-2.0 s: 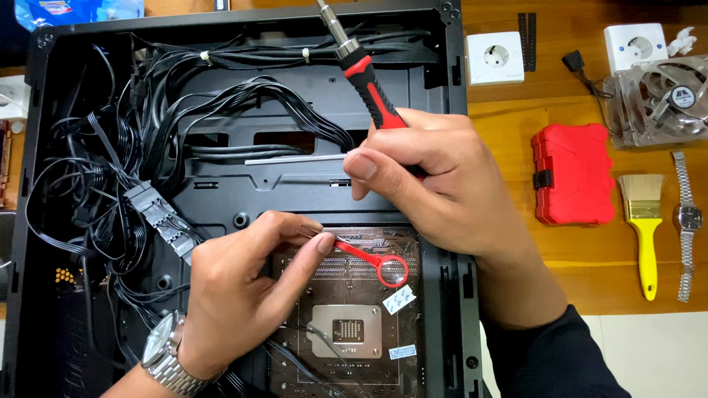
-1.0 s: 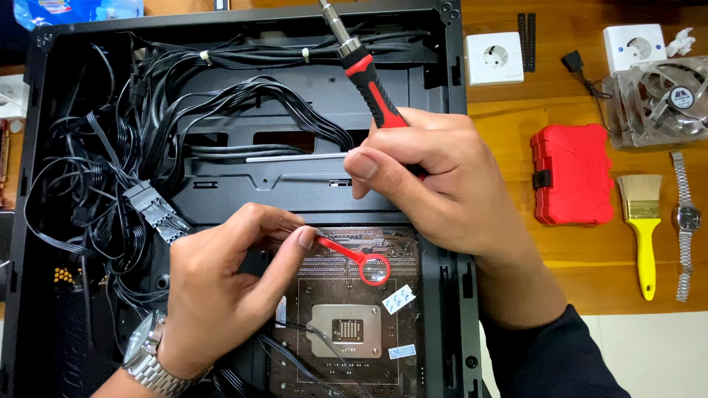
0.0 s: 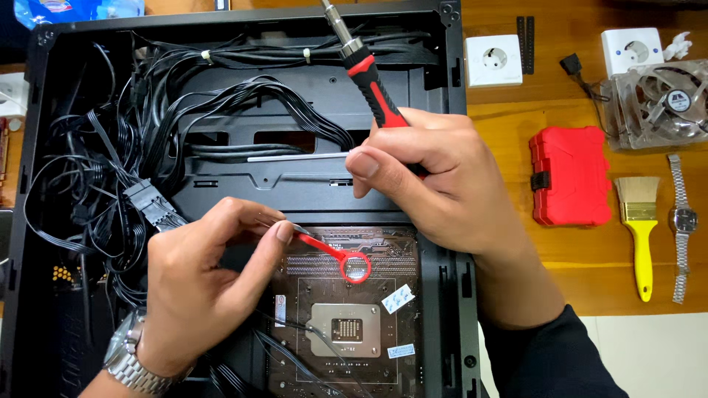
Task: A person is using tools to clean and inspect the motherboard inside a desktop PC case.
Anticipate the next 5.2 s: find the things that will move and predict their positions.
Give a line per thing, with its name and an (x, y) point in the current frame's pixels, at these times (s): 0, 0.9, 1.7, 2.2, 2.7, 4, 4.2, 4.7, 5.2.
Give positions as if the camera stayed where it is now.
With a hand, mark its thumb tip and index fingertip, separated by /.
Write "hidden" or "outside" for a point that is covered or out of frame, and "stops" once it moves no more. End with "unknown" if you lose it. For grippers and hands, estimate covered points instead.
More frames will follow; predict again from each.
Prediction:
tweezers with red magnifier: (321, 245) (302, 244) (283, 247) (274, 246) (262, 244) (251, 261) (257, 263) (260, 272) (264, 281)
left hand: (285, 227)/(278, 229) (264, 223)/(262, 228) (245, 225)/(245, 232) (237, 222)/(238, 229) (222, 221)/(224, 226) (231, 243)/(236, 230) (236, 241)/(240, 234) (244, 253)/(245, 251) (249, 262)/(248, 253)

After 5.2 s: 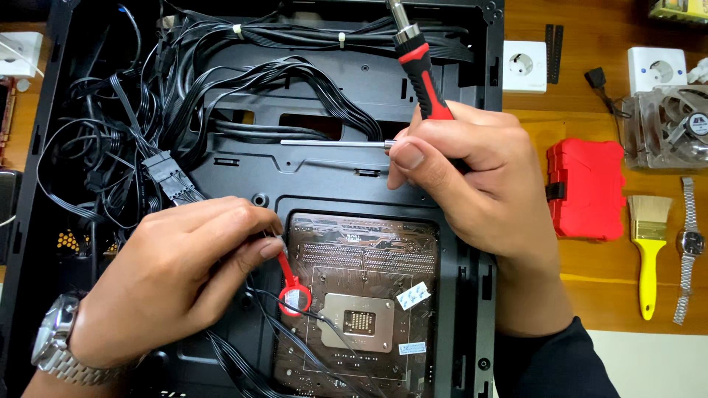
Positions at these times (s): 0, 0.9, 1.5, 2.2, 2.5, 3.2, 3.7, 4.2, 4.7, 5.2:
tweezers with red magnifier: (284, 265) (290, 252) (294, 245) (291, 241) (286, 236) (286, 241) (298, 262) (327, 300) (343, 329) (280, 264)
red and black screwdriver: (419, 71) (419, 72) (418, 73) (417, 74) (416, 75) (392, 96) (403, 85) (427, 78) (392, 157) (430, 77)
thin silver-handled brush: (348, 144) (347, 144) (348, 146) (346, 146) (348, 149) (364, 223) (335, 184) (335, 201) (343, 221) (420, 144)
left hand: (271, 245)/(270, 236) (274, 229)/(273, 225) (269, 219)/(270, 211) (266, 215)/(265, 207) (260, 207)/(259, 202) (261, 213)/(260, 207) (265, 229)/(280, 224) (300, 265)/(314, 258) (319, 290)/(334, 278) (223, 226)/(238, 210)
right hand: (402, 143)/(394, 186) (400, 144)/(395, 186) (398, 144)/(393, 189) (398, 144)/(393, 187) (399, 143)/(396, 190) (403, 147)/(401, 206) (419, 146)/(407, 202) (405, 176)/(382, 192) (361, 210)/(336, 197) (390, 169)/(383, 169)

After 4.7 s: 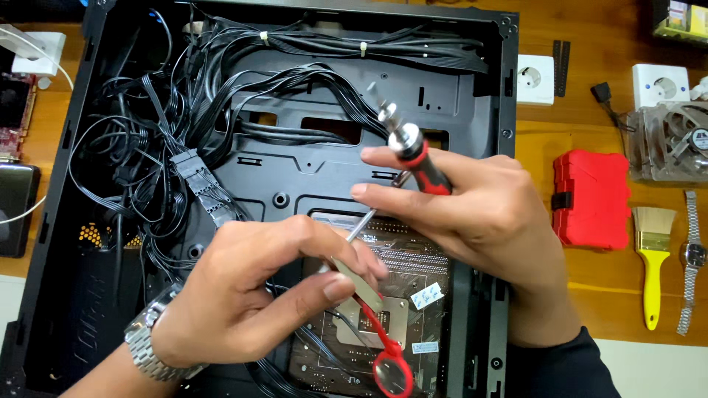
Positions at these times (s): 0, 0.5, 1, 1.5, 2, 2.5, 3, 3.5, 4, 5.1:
tweezers with red magnifier: (371, 317) (309, 256) (311, 262) (351, 298) (285, 251) (305, 249) (302, 245) (298, 242) (302, 241) (290, 241)
red and black screwdriver: (416, 158) (455, 84) (430, 110) (431, 119) (412, 137) (394, 145) (402, 127) (404, 122) (403, 126) (411, 127)
thin silver-handled brush: (370, 217) (443, 147) (381, 201) (409, 205) (402, 211) (388, 211) (405, 216) (380, 201) (364, 208) (383, 221)
left hand: (349, 280)/(362, 270) (257, 217)/(271, 203) (265, 221)/(281, 217) (322, 251)/(334, 250) (243, 208)/(256, 195) (287, 232)/(283, 226) (284, 222)/(275, 218) (282, 217)/(273, 215) (282, 212)/(272, 209) (276, 221)/(265, 221)
right hand: (384, 208)/(362, 195) (413, 170)/(406, 170) (464, 158)/(407, 203) (408, 214)/(388, 209) (395, 224)/(383, 228) (391, 217)/(365, 223) (402, 198)/(381, 214) (414, 168)/(381, 194) (394, 185)/(372, 201) (410, 196)/(421, 214)

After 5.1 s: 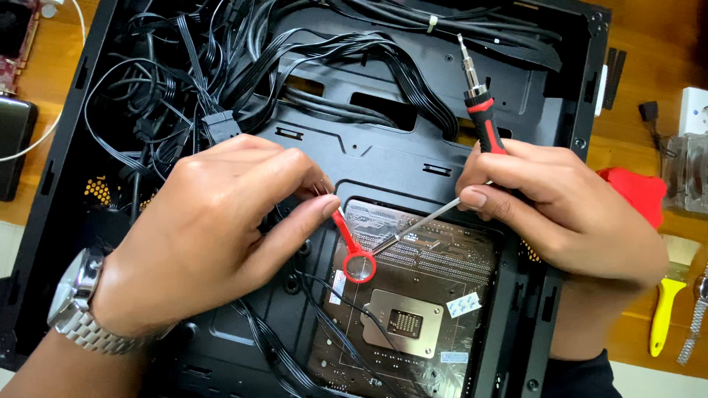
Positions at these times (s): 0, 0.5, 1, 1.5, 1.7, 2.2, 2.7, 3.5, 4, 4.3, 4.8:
left hand: (330, 204)/(315, 202) (329, 203)/(314, 201) (329, 205)/(314, 203) (329, 205)/(316, 201) (328, 205)/(316, 201) (330, 210)/(315, 207) (337, 216)/(320, 213) stops

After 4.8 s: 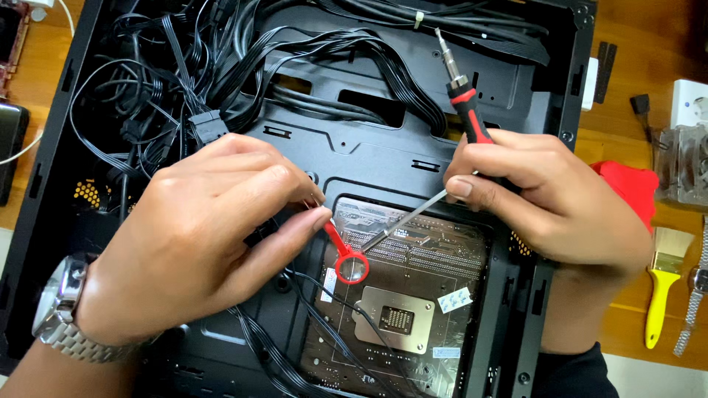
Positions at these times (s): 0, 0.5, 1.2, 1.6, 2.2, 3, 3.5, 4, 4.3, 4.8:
tweezers with red magnifier: (334, 234) (334, 234) (333, 231) (330, 222) (330, 221) (326, 220) (328, 220) (328, 219) (327, 224) (328, 226)
left hand: (323, 214)/(304, 213) (322, 213)/(304, 212) (318, 209)/(300, 208) (314, 198)/(301, 192) (313, 195)/(304, 190) (305, 186)/(300, 186) (313, 194)/(304, 189) (314, 190)/(306, 187) (315, 195)/(303, 191) (316, 195)/(303, 195)
right hand: (454, 185)/(461, 203) (452, 183)/(458, 204) (454, 183)/(463, 202) (458, 174)/(460, 195) (455, 177)/(458, 198) (451, 179)/(442, 194) (446, 179)/(435, 195) (447, 179)/(443, 196) (444, 185)/(438, 200) (442, 187)/(436, 202)

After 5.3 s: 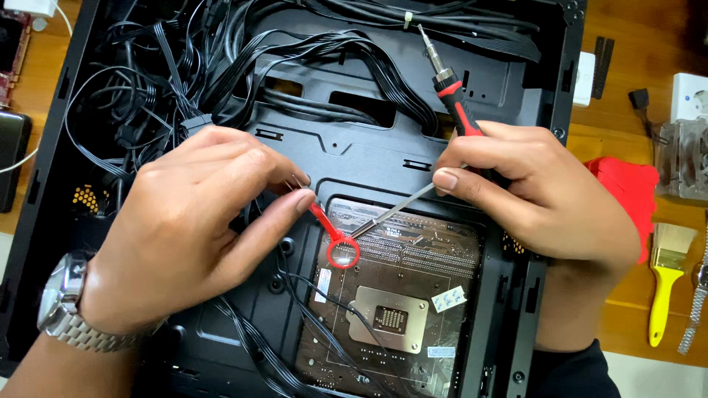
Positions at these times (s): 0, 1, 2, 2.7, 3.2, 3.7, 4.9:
red and black screwdriver: (455, 101) (454, 103) (471, 102) (464, 105) stops
left hand: (306, 194)/(293, 194) (306, 199)/(288, 199) (310, 208)/(288, 207) (314, 207)/(293, 209) (311, 207)/(291, 208) (310, 208)/(288, 207) (311, 197)/(302, 193)
right hand: (442, 174)/(455, 197) (443, 178)/(459, 200) (459, 180)/(472, 202) (454, 183)/(463, 202) (450, 183)/(459, 203) stops

